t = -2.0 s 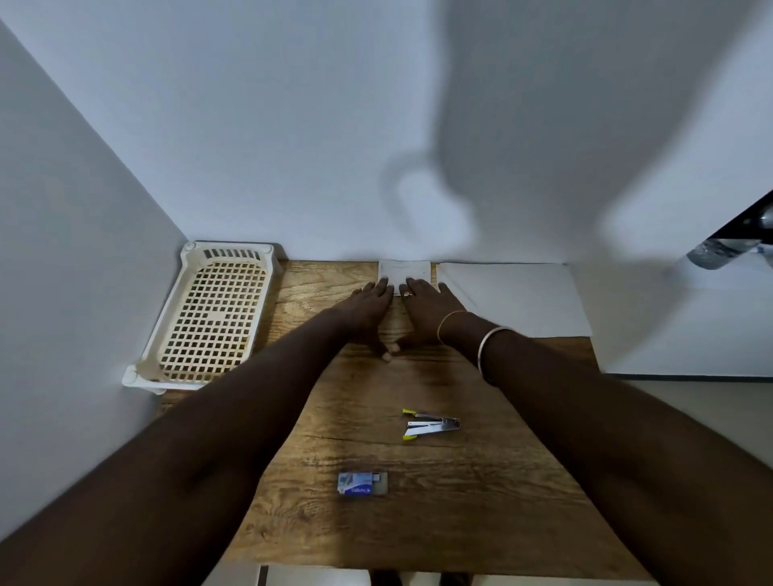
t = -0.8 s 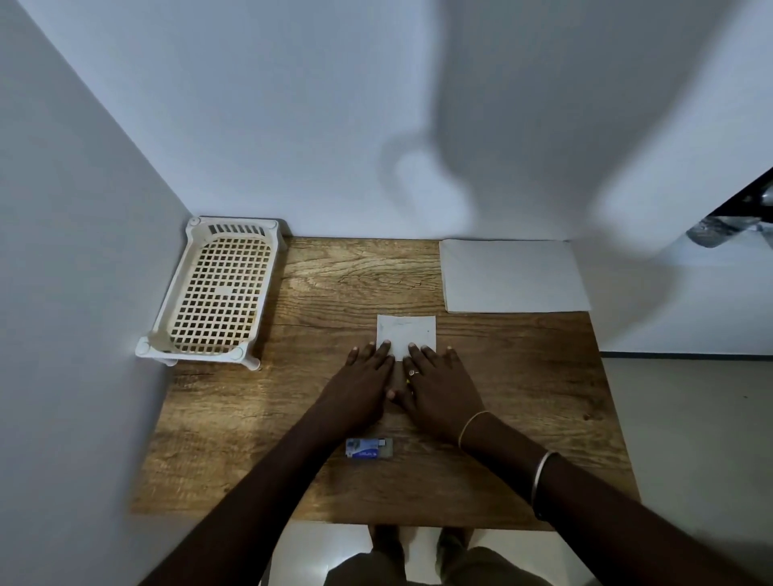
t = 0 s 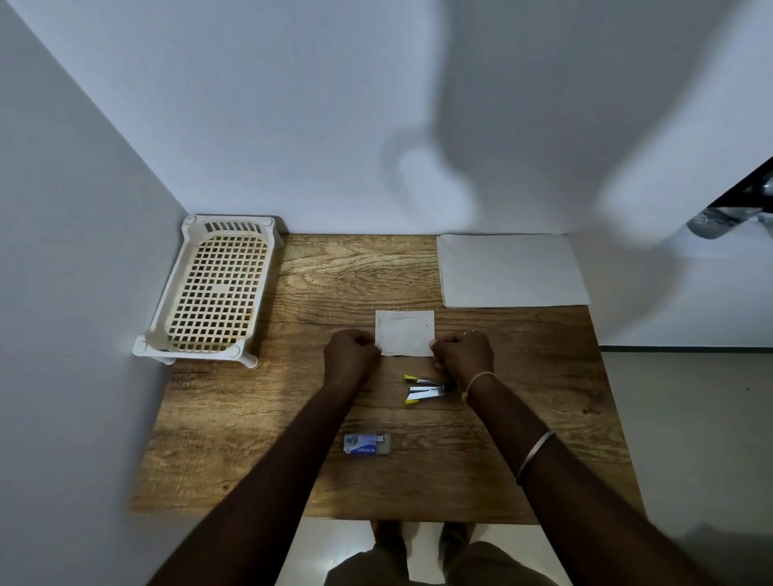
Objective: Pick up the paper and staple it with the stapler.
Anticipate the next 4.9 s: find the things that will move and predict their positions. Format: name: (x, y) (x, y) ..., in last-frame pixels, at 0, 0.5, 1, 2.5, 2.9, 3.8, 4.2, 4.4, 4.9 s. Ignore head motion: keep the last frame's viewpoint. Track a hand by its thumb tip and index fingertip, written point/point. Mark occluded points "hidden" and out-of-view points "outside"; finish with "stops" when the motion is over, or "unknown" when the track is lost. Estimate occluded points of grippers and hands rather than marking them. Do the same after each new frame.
small white paper: (405, 333) (402, 336) (403, 315) (389, 270) (385, 267) (391, 275) (393, 277) stops
silver stapler with yellow tips: (428, 389) (428, 389) (428, 389) (425, 378) (403, 346) (399, 323) (401, 326) (402, 329) (403, 333)
left hand: (378, 349)/(375, 338) (383, 348)/(381, 347) (377, 328)/(376, 325) (370, 288)/(368, 284) (370, 286)/(366, 280) (376, 296)/(373, 291) (378, 298)/(375, 293) (379, 295)/(376, 291) (399, 294)/(383, 283)
right hand: (433, 345)/(434, 349) (423, 346)/(434, 349) (430, 327)/(436, 327) (425, 389)/(425, 377) (407, 344)/(395, 343) (403, 315)/(390, 325) (404, 319)/(392, 324) stops

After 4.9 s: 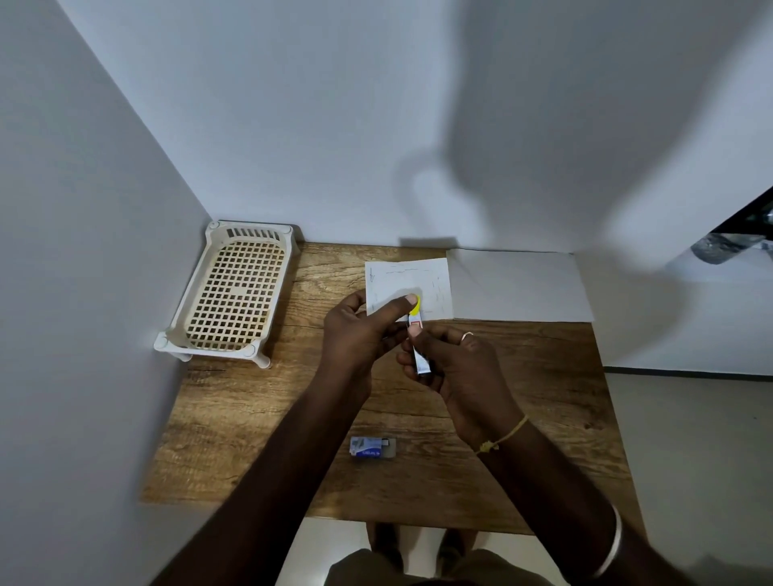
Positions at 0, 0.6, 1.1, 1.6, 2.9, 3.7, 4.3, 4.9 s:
silver stapler with yellow tips: (418, 335) (420, 338) (424, 324) (422, 321) (446, 363) (444, 402) stops
left hand: (413, 301)/(397, 291) (416, 307)/(404, 296) (403, 292)/(405, 295) (400, 291)/(400, 292) (398, 295)/(390, 297) (397, 304)/(392, 303) (397, 295)/(394, 295) (389, 298)/(386, 303)
right hand: (415, 327)/(406, 330) (416, 331)/(409, 333) (422, 317)/(414, 319) (420, 315)/(411, 314) (450, 379)/(444, 351) (454, 409)/(442, 389) (465, 302)/(453, 312) (447, 297)/(447, 300)

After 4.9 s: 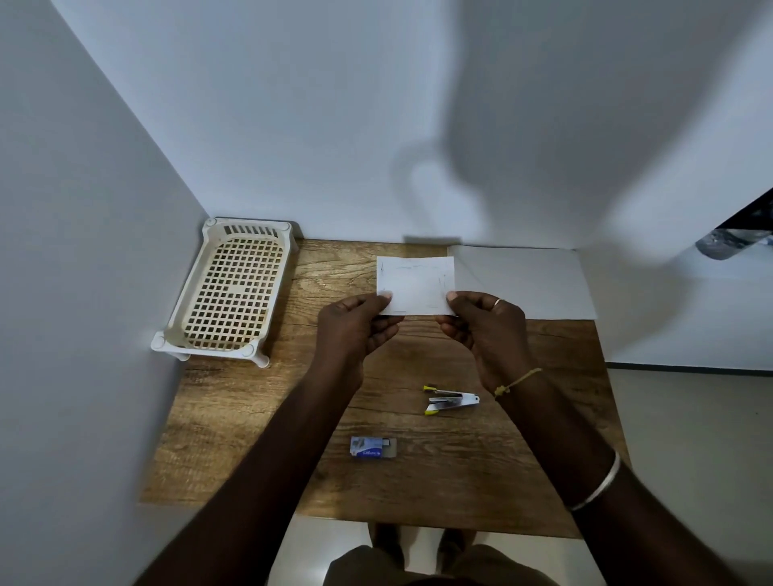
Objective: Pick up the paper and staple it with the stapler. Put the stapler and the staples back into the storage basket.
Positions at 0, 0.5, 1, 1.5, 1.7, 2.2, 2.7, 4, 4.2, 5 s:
small white paper: (415, 285) (413, 321) (414, 330) (415, 329) (414, 329) (414, 318) (414, 280) (416, 255) (416, 255) (412, 261)
left hand: (389, 296)/(386, 301) (392, 327)/(389, 331) (396, 341)/(384, 336) (393, 359)/(387, 330) (408, 371)/(404, 337) (408, 360)/(400, 328) (409, 319)/(402, 291) (411, 292)/(402, 263) (407, 294)/(399, 265) (366, 433)/(373, 399)
right hand: (448, 296)/(448, 299) (436, 329)/(436, 333) (432, 339)/(439, 346) (429, 344)/(433, 329) (415, 362)/(420, 340) (415, 355)/(421, 331) (415, 316)/(421, 292) (416, 289)/(421, 265) (425, 289)/(429, 266) (411, 428)/(405, 408)

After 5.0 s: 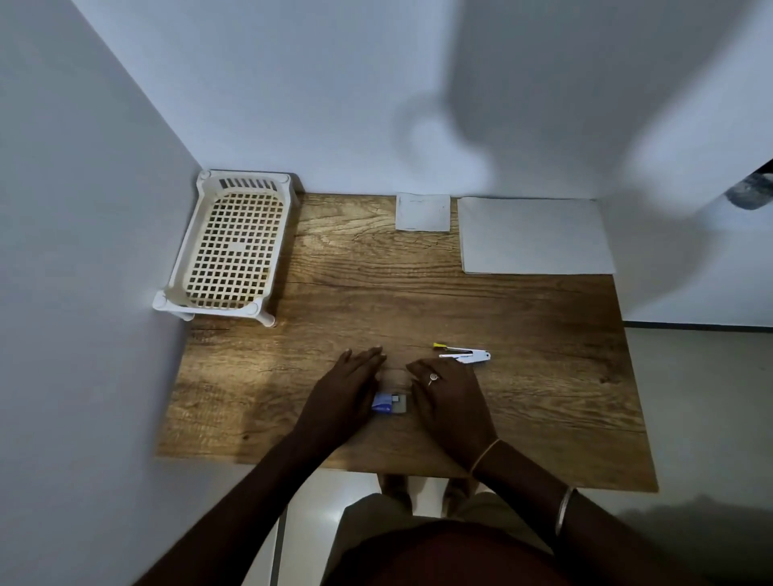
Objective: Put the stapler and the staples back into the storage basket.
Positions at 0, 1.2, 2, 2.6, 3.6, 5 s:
left hand: (374, 389)/(381, 356) (378, 419)/(386, 389) (382, 418)/(391, 396) (386, 418)/(392, 395) (384, 420)/(390, 392) (381, 416)/(389, 380)
right hand: (419, 385)/(414, 365) (398, 409)/(387, 399) (401, 404)/(397, 401) (401, 407)/(392, 399) (398, 399)/(398, 395) (402, 411)/(395, 394)

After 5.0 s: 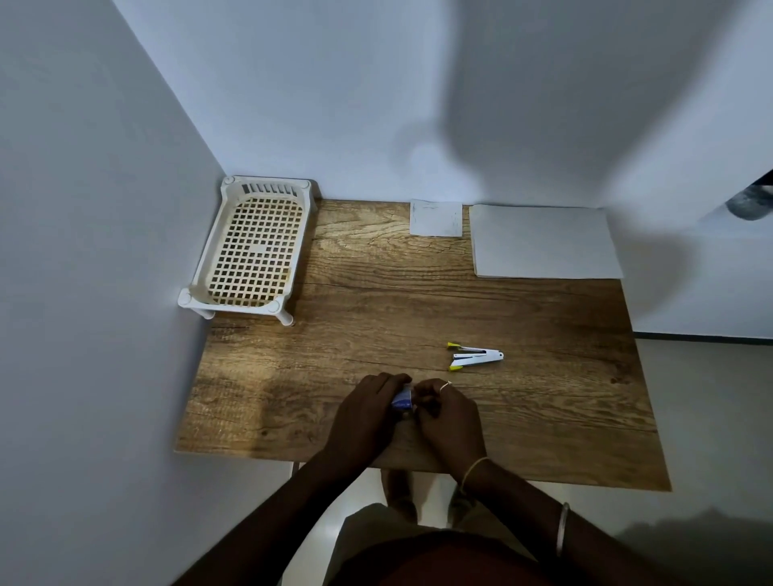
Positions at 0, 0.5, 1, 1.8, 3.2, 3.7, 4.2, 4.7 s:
silver stapler with yellow tips: (475, 356) (475, 356) (471, 357) (443, 360) (396, 398) (398, 398) (394, 383) (307, 262)
small blue box of staples: (400, 400) (400, 399) (400, 399) (400, 399) hidden hidden hidden (304, 274)
left hand: (398, 413)/(406, 378) (391, 421)/(388, 377) (442, 389)/(439, 347) (425, 372)/(436, 321) (390, 409)/(394, 357) (388, 407)/(393, 354) (387, 393)/(395, 342) (290, 275)/(307, 237)
right hand: (420, 408)/(413, 391) (441, 390)/(438, 370) (488, 378)/(486, 345) (468, 372)/(460, 340) (404, 403)/(396, 359) (408, 399)/(395, 366) (403, 386)/(392, 364) (311, 271)/(308, 249)

